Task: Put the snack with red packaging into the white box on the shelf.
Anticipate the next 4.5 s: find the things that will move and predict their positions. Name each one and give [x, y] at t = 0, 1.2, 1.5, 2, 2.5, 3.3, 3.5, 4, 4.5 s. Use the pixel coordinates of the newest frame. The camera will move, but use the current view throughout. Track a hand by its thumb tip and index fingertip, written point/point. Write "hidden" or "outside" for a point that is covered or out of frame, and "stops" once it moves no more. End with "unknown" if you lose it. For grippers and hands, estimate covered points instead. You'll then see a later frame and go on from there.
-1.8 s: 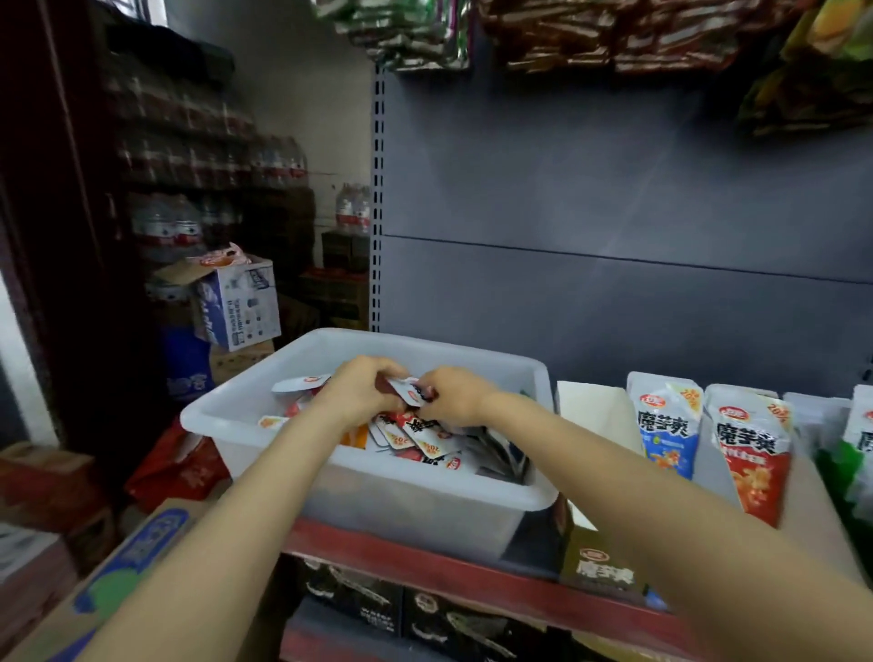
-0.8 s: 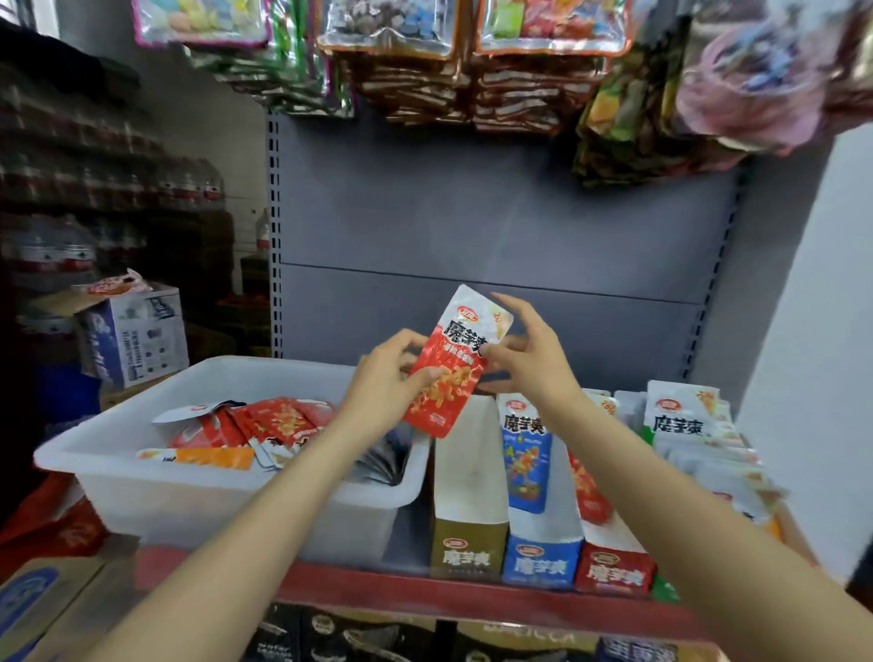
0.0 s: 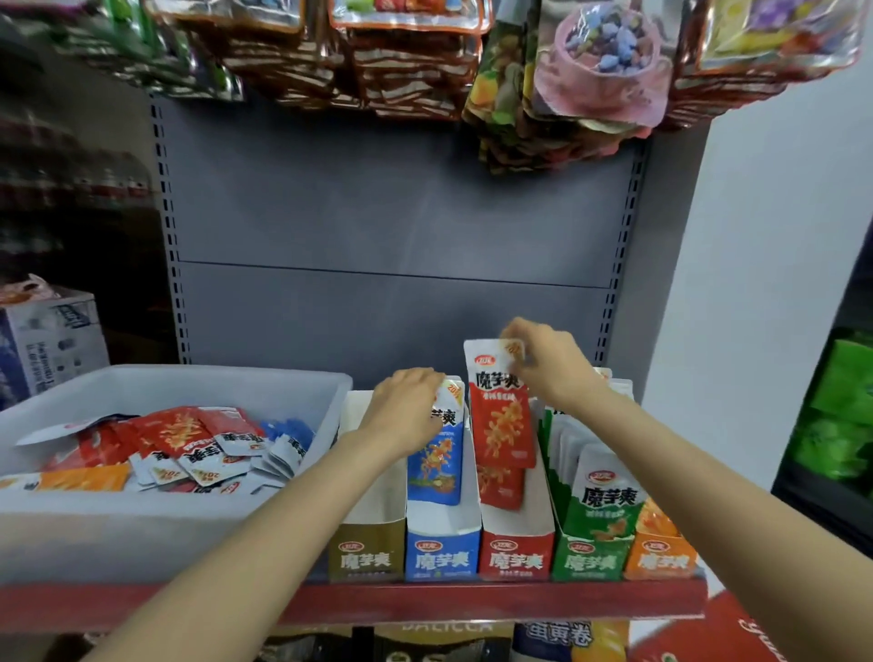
red konjac snack packet: [499, 404] [490, 450] [490, 450] [490, 450] [490, 450] [490, 450] [490, 450] hidden hidden
red konjac snack packet: [180, 441] [180, 441] [187, 444] [199, 449] [213, 396] [503, 355] [517, 378] [501, 456] [498, 455]
left hand: [436, 412]/[443, 364] [392, 389]/[401, 361] [233, 411]/[240, 388] [202, 465]/[194, 433] [196, 398]/[191, 382] [444, 404]/[437, 361] [451, 424]/[447, 357] [454, 419]/[448, 361] [433, 397]/[430, 365]
right hand: [518, 360]/[500, 340] [443, 378]/[429, 374] [319, 394]/[310, 375] [231, 455]/[238, 459] [245, 358]/[243, 364] [518, 306]/[521, 296] [522, 327]/[523, 318] [498, 398]/[483, 387] [487, 389]/[475, 374]

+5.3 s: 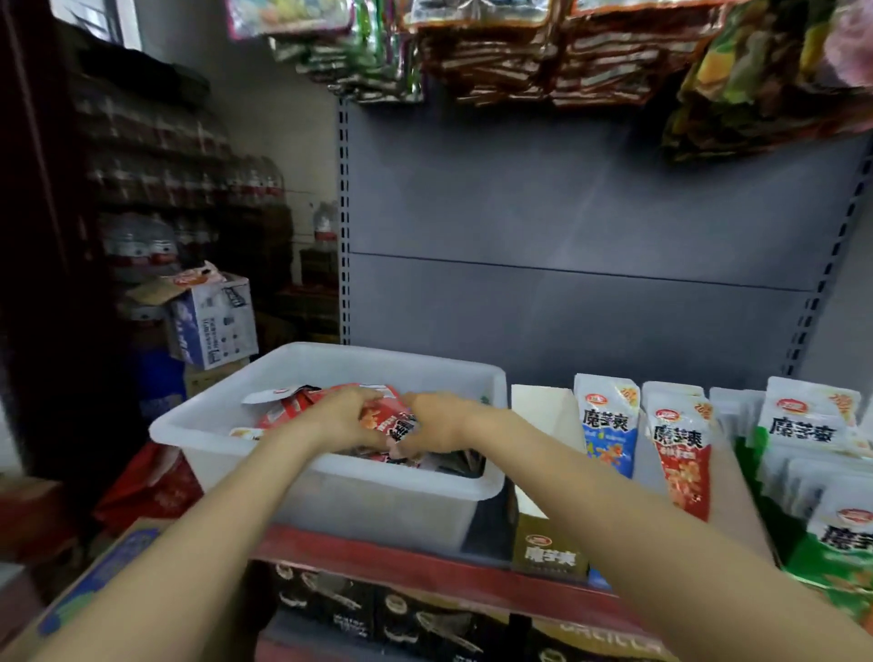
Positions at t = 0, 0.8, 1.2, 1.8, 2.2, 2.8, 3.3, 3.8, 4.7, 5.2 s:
red konjac snack packet: [389, 416] [411, 389] [542, 369] [751, 379] [703, 466] [694, 478] stops
red konjac snack packet: hidden hidden [361, 409] [361, 409] [361, 409] [361, 409] [361, 409] [363, 420] [557, 355] [736, 383]
left hand: [392, 446]/[396, 410] [387, 375]/[387, 376] [519, 374]/[532, 365] [650, 411]/[651, 358] [614, 404]/[604, 363] [595, 383]/[594, 363] [373, 424]/[361, 382] [357, 421]/[347, 425] [521, 376]/[547, 337] [700, 413]/[692, 376]
right hand: [392, 450]/[398, 409] [446, 363]/[449, 368] [561, 341]/[560, 344] [767, 340]/[770, 329] [698, 419]/[685, 404] [638, 387]/[628, 370] [407, 402]/[406, 356] [383, 445]/[379, 433] [565, 327]/[587, 307] [744, 352]/[750, 325]

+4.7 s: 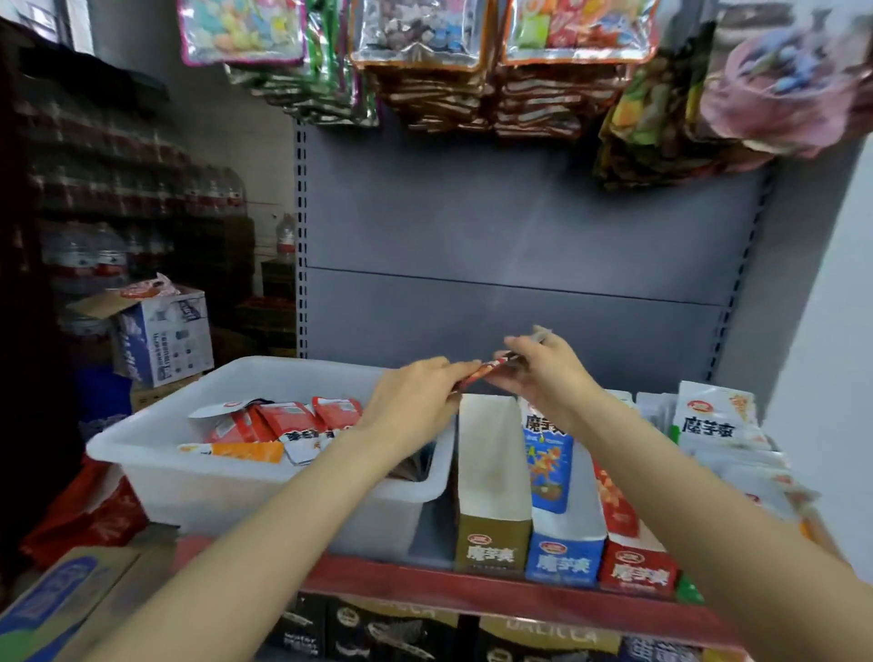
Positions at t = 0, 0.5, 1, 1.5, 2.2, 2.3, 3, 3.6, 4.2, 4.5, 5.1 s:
red konjac snack packet: [491, 364] [643, 386] [638, 393] [614, 463] [610, 443] [610, 443] [610, 443] [610, 443] [610, 443] hidden hidden
red konjac snack packet: hidden [309, 431] [309, 431] [309, 431] [314, 435] [315, 435] [320, 439] [447, 376] [656, 401] [626, 474] [619, 488]
left hand: [459, 385]/[483, 348] [616, 414]/[610, 381] [598, 404]/[579, 373] [559, 439]/[552, 373] [399, 400]/[413, 389] [352, 410]/[361, 395] [316, 457]/[302, 422] [425, 387]/[421, 382] [571, 413]/[557, 372] [565, 419]/[560, 375] [427, 409]/[433, 384]
right hand: [499, 338]/[520, 320] [650, 359]/[655, 335] [649, 344]/[641, 333] [622, 399]/[605, 388] [456, 392]/[444, 384] [403, 403]/[395, 382] [342, 424]/[365, 433] [479, 329]/[477, 337] [651, 351]/[651, 346] [605, 426]/[602, 410] [485, 398]/[475, 376]

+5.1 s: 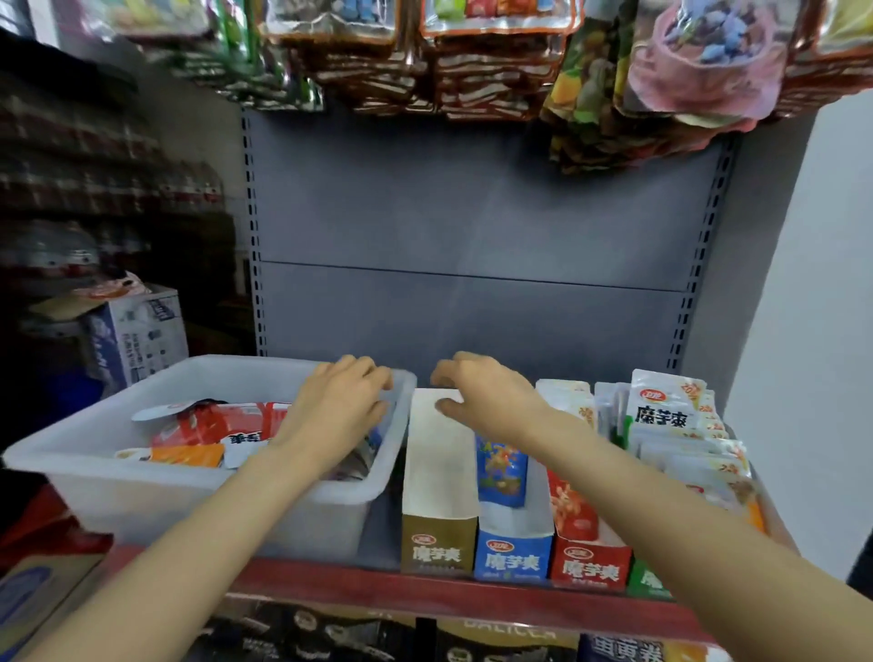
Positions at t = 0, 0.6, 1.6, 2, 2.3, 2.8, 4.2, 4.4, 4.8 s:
red konjac snack packet: [248, 430] [274, 428] [560, 381] [605, 396] [590, 457] [575, 473] stops
red konjac snack packet: [253, 434] [253, 434] [253, 434] [253, 434] [253, 434] [253, 434] [270, 409] [320, 390] [509, 361]
left hand: [380, 406]/[386, 381] [256, 434]/[261, 447] [539, 398]/[537, 339] [573, 406]/[564, 394] [558, 387]/[554, 378] [504, 402]/[510, 390] [258, 417]/[264, 407] [308, 374]/[315, 375] [488, 337]/[497, 336]
right hand: [437, 393]/[429, 372] [290, 462]/[305, 453] [588, 331]/[585, 308] [623, 347]/[627, 328] [607, 379]/[593, 372] [533, 392]/[525, 394] [305, 391]/[308, 408] [357, 356]/[352, 364] [541, 321]/[540, 313]

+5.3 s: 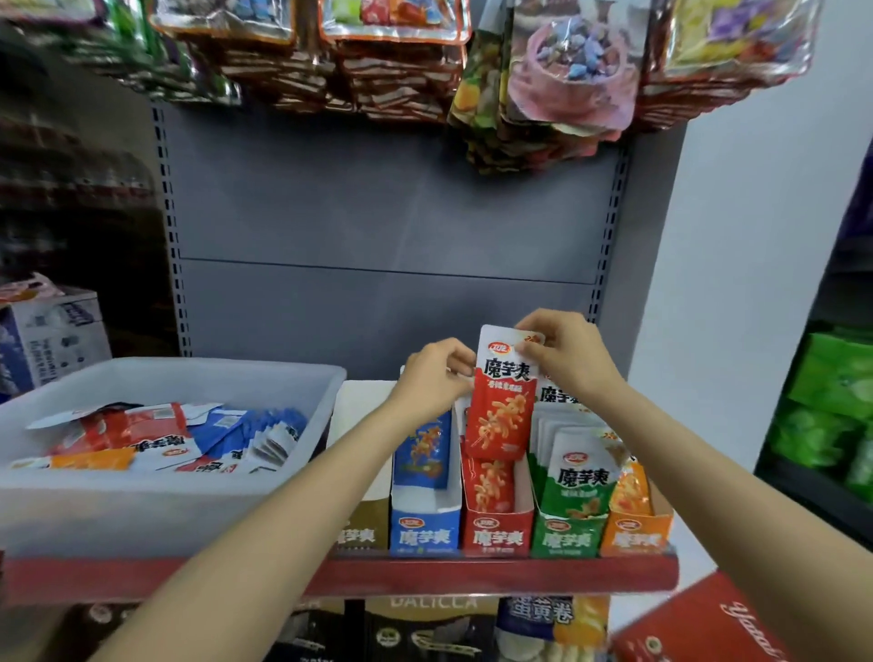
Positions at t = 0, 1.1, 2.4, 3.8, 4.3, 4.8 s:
red konjac snack packet: [502, 393] [486, 447] stops
orange konjac snack packet: [79, 460] [79, 460] [145, 378] [678, 385] [632, 466] [624, 491]
left hand: [470, 378]/[474, 361] [227, 394]/[249, 384] [125, 361]/[115, 356] [658, 404]/[623, 348] [600, 451]/[593, 384] [472, 381]/[476, 372]
right hand: [517, 340]/[513, 337] [302, 386]/[295, 373] [213, 374]/[210, 395] [678, 373]/[712, 306] [627, 457]/[620, 403] [519, 363]/[499, 342]

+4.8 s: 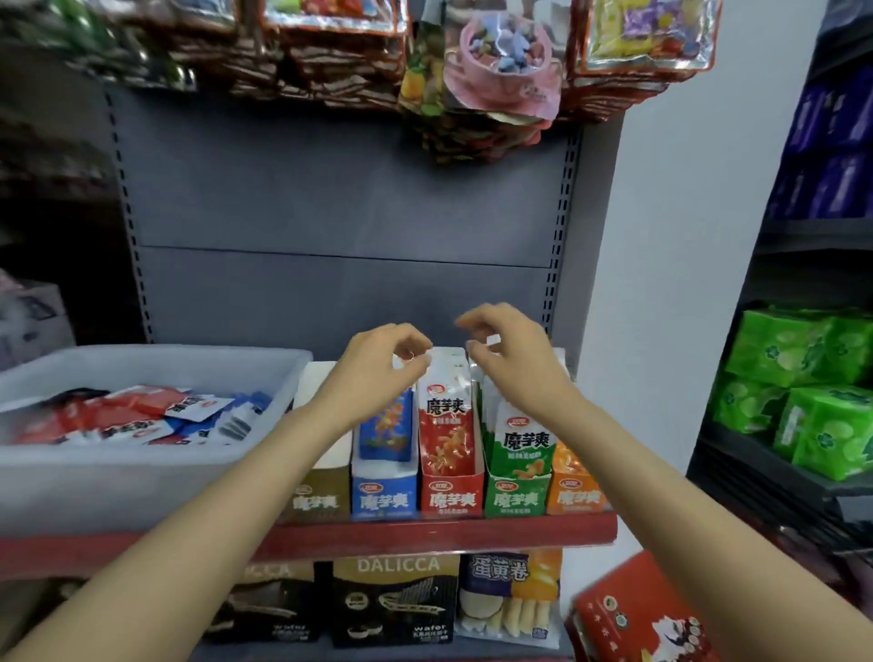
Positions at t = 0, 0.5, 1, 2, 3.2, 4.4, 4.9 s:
red konjac snack packet: [170, 403] [170, 403] [156, 397] [420, 322] [438, 426] stops
red konjac snack packet: hidden hidden hidden [121, 409] [121, 409] [136, 366] [316, 322]
left hand: [429, 356]/[434, 348] [124, 380]/[133, 369] [148, 413]/[147, 391] [372, 348]/[370, 328] [314, 344]/[320, 335] [143, 363]/[152, 364] [322, 345]/[316, 333]
right hand: [471, 338]/[454, 319] [192, 377]/[192, 346] [192, 394]/[195, 400] [430, 284]/[436, 278] [340, 349]/[337, 340] [196, 340]/[196, 356] [359, 297]/[360, 282]

